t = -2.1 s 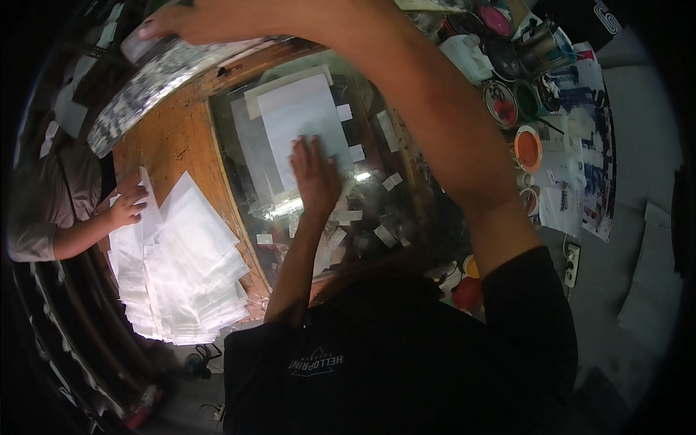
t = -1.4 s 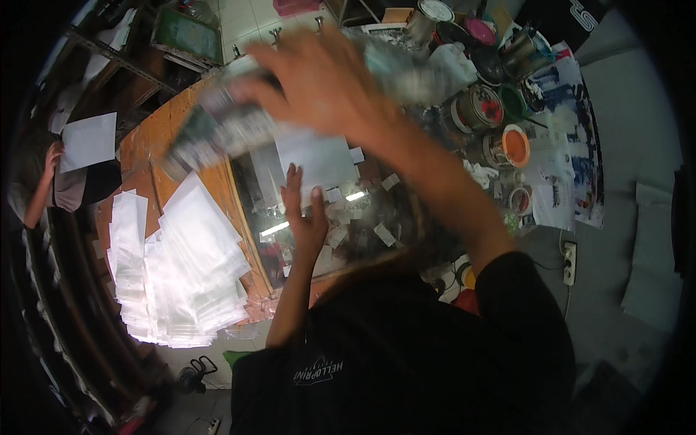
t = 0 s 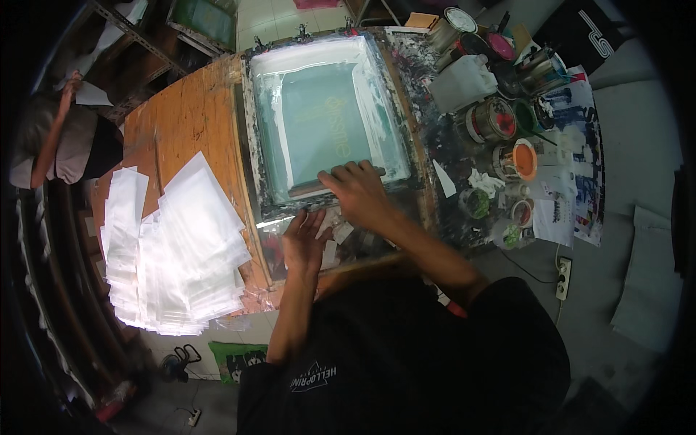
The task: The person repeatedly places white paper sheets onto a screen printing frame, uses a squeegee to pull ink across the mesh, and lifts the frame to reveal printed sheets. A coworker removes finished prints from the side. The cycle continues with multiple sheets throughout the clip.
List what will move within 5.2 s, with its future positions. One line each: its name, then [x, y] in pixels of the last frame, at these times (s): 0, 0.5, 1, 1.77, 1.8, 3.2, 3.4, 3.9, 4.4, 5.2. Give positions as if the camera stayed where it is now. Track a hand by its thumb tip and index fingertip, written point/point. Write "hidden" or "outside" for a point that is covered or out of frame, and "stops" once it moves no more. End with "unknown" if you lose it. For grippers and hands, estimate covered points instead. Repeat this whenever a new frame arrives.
screen printing frame: [324, 120] [305, 56] [268, 24] [299, 32] [303, 30] [327, 121] [323, 118] [323, 123] [325, 107] [292, 13]
squeegee: [337, 182] [285, 34] [263, 24] [226, 11] [227, 8] [334, 175] [330, 161] [314, 73] [339, 164] hidden
white sheet: hidden [322, 131] [213, 152] [103, 70] stops
white sheet: hidden hidden hidden [338, 104] [347, 98] hidden hidden hidden hidden [278, 119]
left hand: [299, 215]/[306, 210] [268, 110]/[264, 100] [173, 174]/[173, 174] [355, 164]/[346, 142] [355, 165]/[345, 143] [296, 206]/[309, 206] [294, 206]/[307, 213] [295, 211]/[307, 215] [286, 205]/[298, 208] [231, 128]/[228, 130]
right hand: [338, 192]/[326, 176] [260, 31]/[297, 28] outside outside/[295, 9] outside/[294, 9] [337, 175]/[316, 153] [334, 166]/[313, 147] [316, 77]/[301, 61] [325, 179]/[314, 145] outside

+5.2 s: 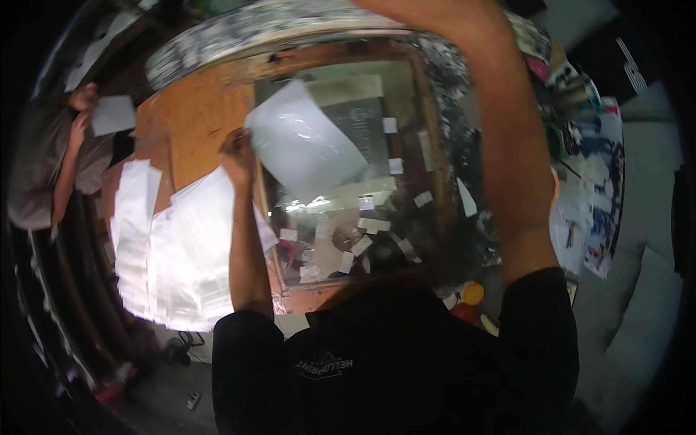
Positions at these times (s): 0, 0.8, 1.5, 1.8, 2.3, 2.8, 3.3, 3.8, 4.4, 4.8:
screen printing frame: [326, 22] [359, 28] [354, 42] [365, 95] [345, 129] [343, 131] [349, 130] [352, 81] [313, 45] [338, 57]
squeegee: hidden outside outside [336, 72] [347, 72] [348, 136] [358, 197] [318, 50] [284, 34] [265, 26]
white sheet: [304, 141] [85, 127] [85, 127] [85, 127] [85, 127] [85, 127] [85, 127] [85, 127] hidden hidden
white sheet: hidden [340, 133] [349, 145] [352, 155] hidden hidden hidden [350, 154] [101, 69] [101, 69]
white sheet: hidden hidden hidden hidden hidden hidden hidden hidden [239, 217] [327, 142]
left hand: [247, 131]/[245, 132] [390, 161]/[382, 138] [365, 190]/[351, 167] [356, 201]/[344, 178] [316, 222]/[322, 218] [317, 222]/[330, 221] [318, 228]/[325, 222] [290, 115]/[285, 104] [227, 241]/[208, 233] [356, 169]/[345, 146]
right hand: outside outside outside [306, 84]/[331, 49] [351, 77]/[342, 70] [353, 144]/[340, 136] [356, 207]/[349, 191] [299, 53]/[336, 45] [298, 0]/outside [292, 16]/[351, 30]

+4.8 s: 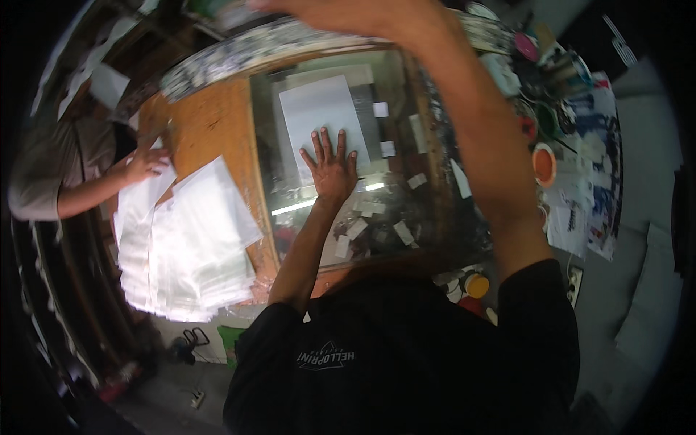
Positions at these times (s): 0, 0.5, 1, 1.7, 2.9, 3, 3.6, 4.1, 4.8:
screen printing frame: [315, 33] [342, 26] [349, 107] [338, 115] [335, 40] [333, 32] [284, 16] [327, 22] [351, 99]
squeegee: [250, 11] outside [351, 156] [338, 123] [312, 11] [307, 2] outside outside [350, 134]
white sheet: [323, 128] [343, 130] hidden hidden [342, 133] [344, 131] [169, 177] stops
white sheet: hidden hidden hidden hidden hidden hidden [243, 196] [340, 124] hidden
left hand: [352, 155]/[341, 132] [358, 176]/[345, 154] [297, 207]/[305, 186] [309, 203]/[324, 207] [293, 102]/[290, 92] [305, 102]/[304, 95] [266, 223]/[244, 206] [358, 158]/[338, 135] [316, 205]/[311, 185]
right hand: [272, 0]/[326, 10] outside [331, 167]/[333, 140] [344, 125]/[325, 108] [283, 5]/outside outside outside outside [336, 142]/[336, 111]

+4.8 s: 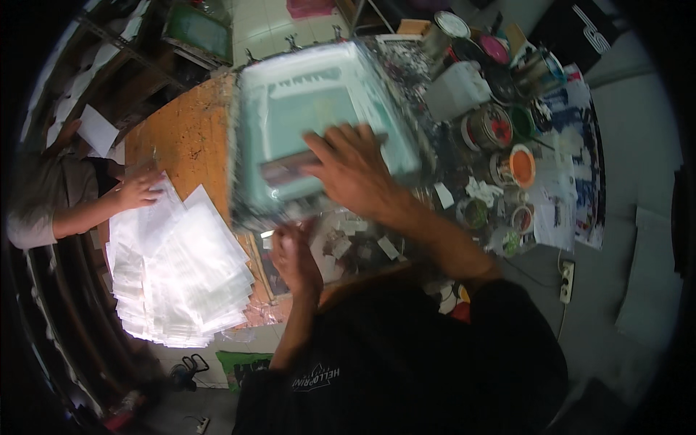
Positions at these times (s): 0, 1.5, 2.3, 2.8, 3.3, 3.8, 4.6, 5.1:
screen printing frame: [321, 125] [318, 115] [250, 73] [290, 78] [295, 79] [290, 74] [317, 138] [318, 141]
squeegee: [322, 160] [316, 147] [259, 95] [216, 59] [224, 58] [219, 52] [325, 181] [306, 97]
white sheet: hidden hidden hidden [317, 145] [319, 152] [170, 191] stops
white sheet: hidden hidden hidden [272, 203] [272, 203] [257, 230] [244, 232] [244, 232]
left hand: [298, 230]/[292, 211] [264, 214]/[267, 199] [168, 258]/[155, 258] [342, 186]/[335, 162] [339, 196]/[323, 177] [300, 229]/[269, 216] [295, 232]/[300, 227] [294, 229]/[308, 231]
right hand: [310, 169]/[306, 139] [281, 162]/[303, 133] [236, 36]/[278, 28] [231, 50]/[291, 56] [250, 36]/[291, 53] [237, 36]/[274, 27] [328, 186]/[305, 167] [307, 103]/[291, 84]

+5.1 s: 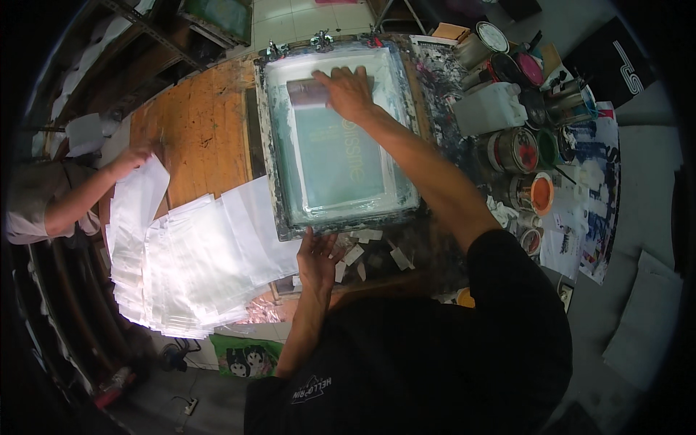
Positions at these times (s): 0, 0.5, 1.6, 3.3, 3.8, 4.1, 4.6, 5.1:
screen printing frame: [339, 139] [345, 136] [298, 55] [334, 142] [338, 140] [344, 143] [341, 78] [276, 49]
squeegee: [329, 90] [355, 188] hidden [331, 93] [349, 209] [348, 203] [306, 39] hidden
white sheet: [261, 228] [261, 228] [290, 206] hidden hidden hidden [339, 161] [158, 191]
left hand: [307, 229]/[320, 232] [301, 243]/[297, 232] [310, 236]/[292, 215] [311, 242]/[320, 237] [313, 234]/[320, 227] [299, 242]/[304, 236] [295, 125]/[290, 116] [175, 261]/[157, 265]
right hand: [330, 97]/[314, 75] [328, 212]/[324, 166] [268, 0]/outside [332, 96]/[323, 91] [355, 220]/[338, 206] [336, 215]/[337, 190] [282, 30]/[335, 41] outside

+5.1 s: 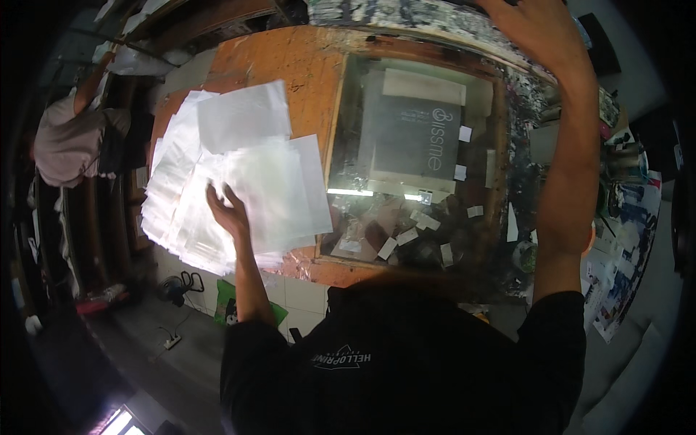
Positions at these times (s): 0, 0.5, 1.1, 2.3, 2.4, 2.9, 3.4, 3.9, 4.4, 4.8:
screen printing frame: [440, 22] [488, 57] [475, 60] [428, 124] [427, 124] [430, 126] [472, 93] [447, 22] [444, 29] [478, 52]
squeegee: hidden hidden [427, 5] [421, 151] [422, 124] [427, 150] [466, 79] outside outside outside
white sheet: hidden [431, 132] [439, 141] hidden hidden hidden [459, 154] [398, 118] [296, 88] [296, 88]
white sheet: hidden [341, 173] [341, 173] [341, 173] [341, 173] [341, 173] [341, 173] [341, 173] [348, 169] [434, 130]
left hand: [227, 187]/[207, 185] [422, 172]/[415, 143] [426, 187]/[418, 160] [376, 197]/[379, 202] [377, 198]/[381, 200] [373, 200]/[386, 202] [376, 110]/[377, 98] [346, 91]/[347, 92] [375, 201]/[362, 176] [436, 175]/[435, 148]
right hand: outside/[488, 2] outside/[488, 8] [452, 4]/[475, 29] [427, 153]/[416, 130] [424, 130]/[414, 103] [432, 156]/[420, 129] [440, 75]/[464, 45] outside outside [475, 1]/[482, 19]

